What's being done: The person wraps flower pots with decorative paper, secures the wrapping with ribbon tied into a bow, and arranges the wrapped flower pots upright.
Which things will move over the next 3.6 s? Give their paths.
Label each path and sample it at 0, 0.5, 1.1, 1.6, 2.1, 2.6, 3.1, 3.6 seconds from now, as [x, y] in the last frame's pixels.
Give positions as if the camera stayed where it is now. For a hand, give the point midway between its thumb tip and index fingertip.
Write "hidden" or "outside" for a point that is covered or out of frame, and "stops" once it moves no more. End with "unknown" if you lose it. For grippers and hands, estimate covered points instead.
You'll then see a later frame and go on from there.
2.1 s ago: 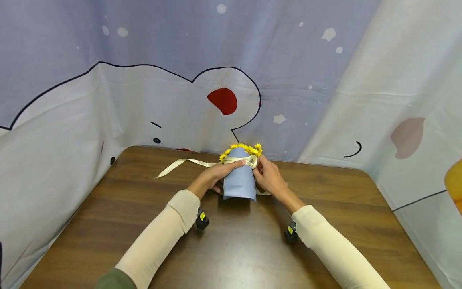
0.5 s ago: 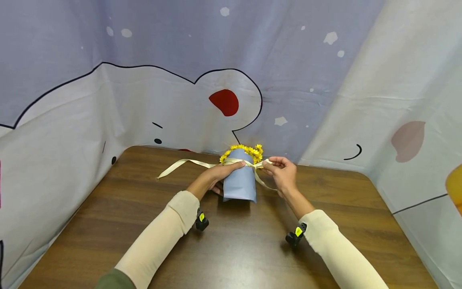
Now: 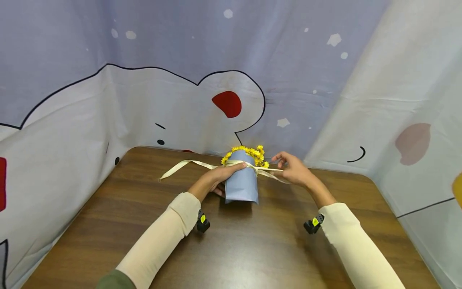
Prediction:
left hand: [239, 170] [240, 170] [240, 168] [232, 169] [226, 168] [224, 168] [221, 176] [218, 178]
right hand: [270, 167] [282, 174] [249, 173] [241, 174] [241, 174] [242, 176] [253, 172] [261, 177]

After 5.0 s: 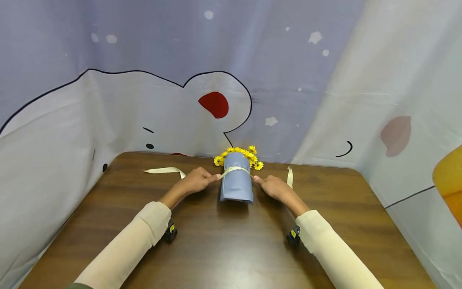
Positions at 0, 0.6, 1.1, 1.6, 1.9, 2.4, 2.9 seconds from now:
left hand: [214, 182] [215, 178] [215, 172] [213, 177] [213, 175] [205, 155] [221, 155]
right hand: [258, 180] [256, 184] [250, 166] [243, 169] stops

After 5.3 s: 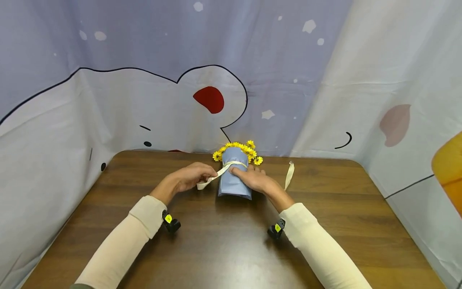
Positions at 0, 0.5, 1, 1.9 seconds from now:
left hand: [216, 175] [223, 162] [215, 165] [232, 154]

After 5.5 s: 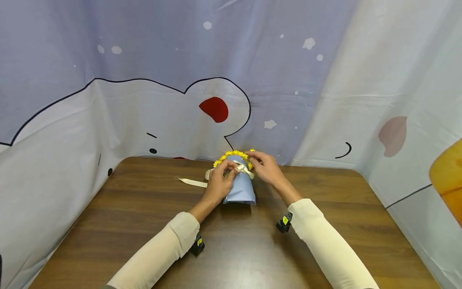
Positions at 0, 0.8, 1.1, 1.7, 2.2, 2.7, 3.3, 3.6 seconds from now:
right hand: [245, 158] [234, 163] [239, 161] [243, 167] [242, 170] [243, 171] [237, 170] unknown

